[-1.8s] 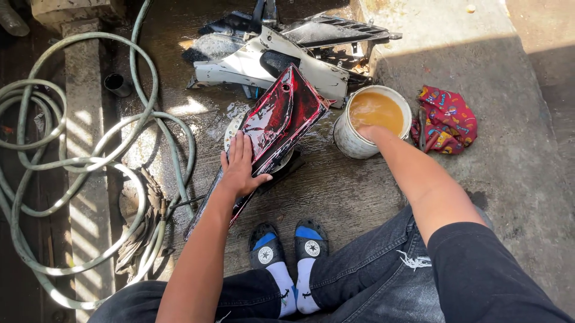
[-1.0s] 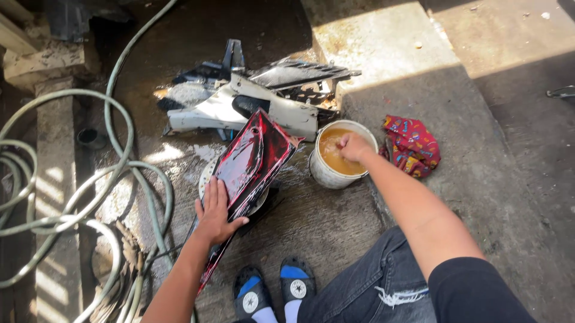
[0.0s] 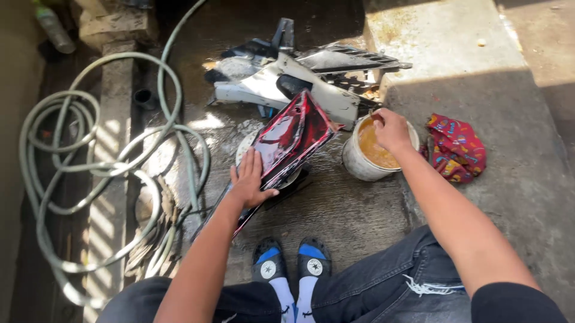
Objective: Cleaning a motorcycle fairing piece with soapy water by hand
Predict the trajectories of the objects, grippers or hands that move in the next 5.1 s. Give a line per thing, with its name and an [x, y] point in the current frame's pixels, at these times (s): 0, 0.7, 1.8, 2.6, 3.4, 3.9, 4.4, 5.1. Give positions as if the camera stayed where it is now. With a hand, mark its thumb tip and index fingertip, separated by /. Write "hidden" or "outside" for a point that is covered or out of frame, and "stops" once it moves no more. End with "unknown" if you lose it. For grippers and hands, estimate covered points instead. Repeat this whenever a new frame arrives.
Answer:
small scrubbing pad: [374, 117] [283, 163] [279, 166] hidden [274, 171] [277, 179] hidden hidden
right hand: [376, 124]/[372, 117] [292, 164]/[283, 160] [291, 167]/[279, 164] [283, 178]/[269, 174] [292, 172]/[274, 170] [291, 180]/[274, 176] [294, 178]/[278, 168] [297, 171]/[284, 161]

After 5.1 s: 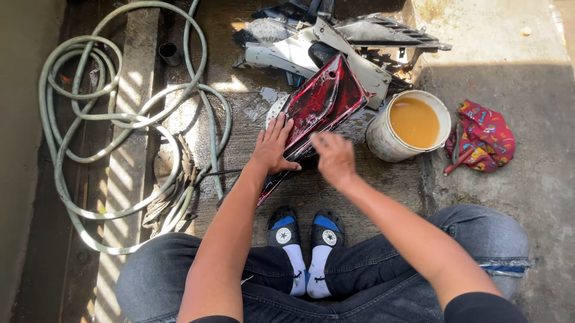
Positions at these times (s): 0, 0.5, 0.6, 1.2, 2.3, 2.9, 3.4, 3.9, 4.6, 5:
small scrubbing pad: hidden hidden hidden [321, 136] [300, 157] [313, 147] [322, 140] [323, 138] hidden hidden
right hand: [323, 150]/[311, 138] [316, 160]/[300, 148] [313, 162]/[297, 152] [332, 144]/[319, 132] [314, 163]/[294, 154] [322, 155]/[308, 143] [328, 150]/[317, 137] [329, 146]/[318, 134] [314, 163]/[298, 153] [315, 161]/[299, 153]

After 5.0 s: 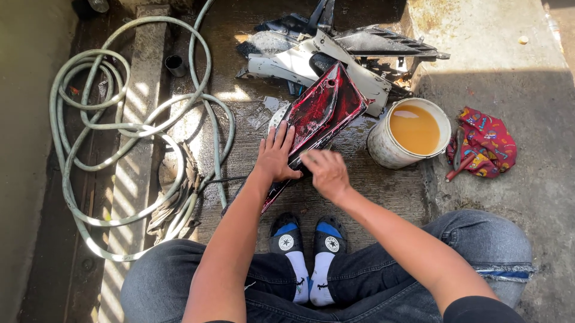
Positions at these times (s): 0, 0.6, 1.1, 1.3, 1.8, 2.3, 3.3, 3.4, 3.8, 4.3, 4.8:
small scrubbing pad: hidden hidden hidden hidden hidden [324, 137] [311, 155] [306, 161] [305, 163] [306, 158] hidden
right hand: [317, 163]/[301, 155] [332, 146]/[319, 137] [321, 154]/[307, 144] [318, 155]/[303, 146] [327, 152]/[312, 139] [330, 148]/[318, 136] [317, 161]/[304, 151] [314, 169]/[301, 160] [312, 172]/[298, 160] [315, 165]/[300, 155] [320, 158]/[308, 146]

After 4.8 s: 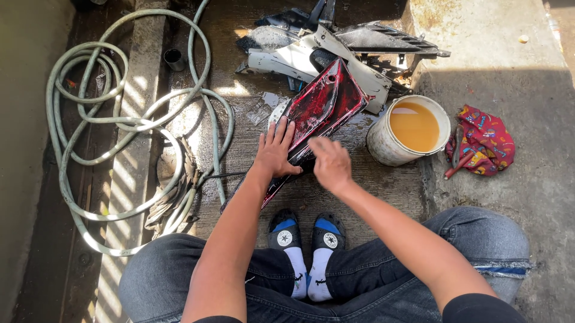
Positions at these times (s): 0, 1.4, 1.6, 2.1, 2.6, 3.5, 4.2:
small scrubbing pad: hidden hidden hidden hidden hidden [305, 160] [335, 132]
right hand: [321, 156]/[308, 144] [321, 152]/[307, 142] [323, 151]/[310, 139] [319, 158]/[305, 148] [315, 165]/[301, 156] [313, 170]/[300, 157] [334, 145]/[325, 130]

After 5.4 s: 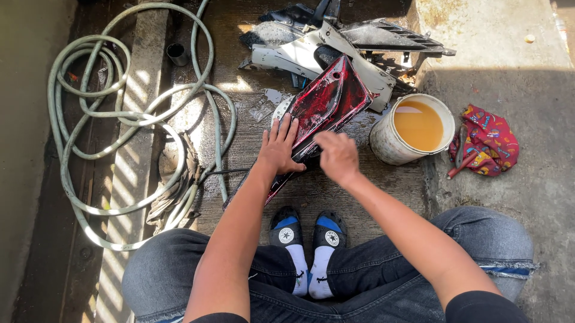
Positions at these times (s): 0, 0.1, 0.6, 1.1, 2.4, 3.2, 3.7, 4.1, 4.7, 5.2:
small scrubbing pad: hidden hidden hidden hidden hidden [328, 131] [338, 125] hidden hidden hidden
right hand: [327, 150]/[315, 140] [336, 142]/[324, 132] [320, 151]/[307, 142] [314, 160]/[299, 152] [328, 151]/[318, 136] [336, 144]/[324, 130] [344, 139]/[333, 123] [336, 142]/[324, 131] [335, 145]/[324, 131] [329, 150]/[316, 137]

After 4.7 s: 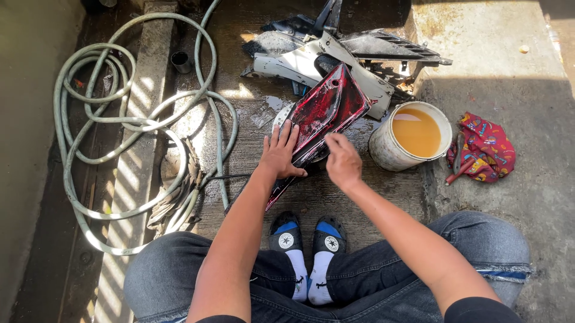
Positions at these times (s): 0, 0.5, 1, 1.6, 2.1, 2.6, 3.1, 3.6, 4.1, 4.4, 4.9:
right hand: [335, 150]/[324, 136] [329, 155]/[317, 142] [326, 159]/[314, 144] [318, 170]/[302, 157] [321, 170]/[308, 154] [323, 165]/[316, 144] [329, 158]/[319, 139] [326, 156]/[319, 138] [323, 161]/[313, 142] [331, 153]/[319, 136] [333, 154]/[325, 131]

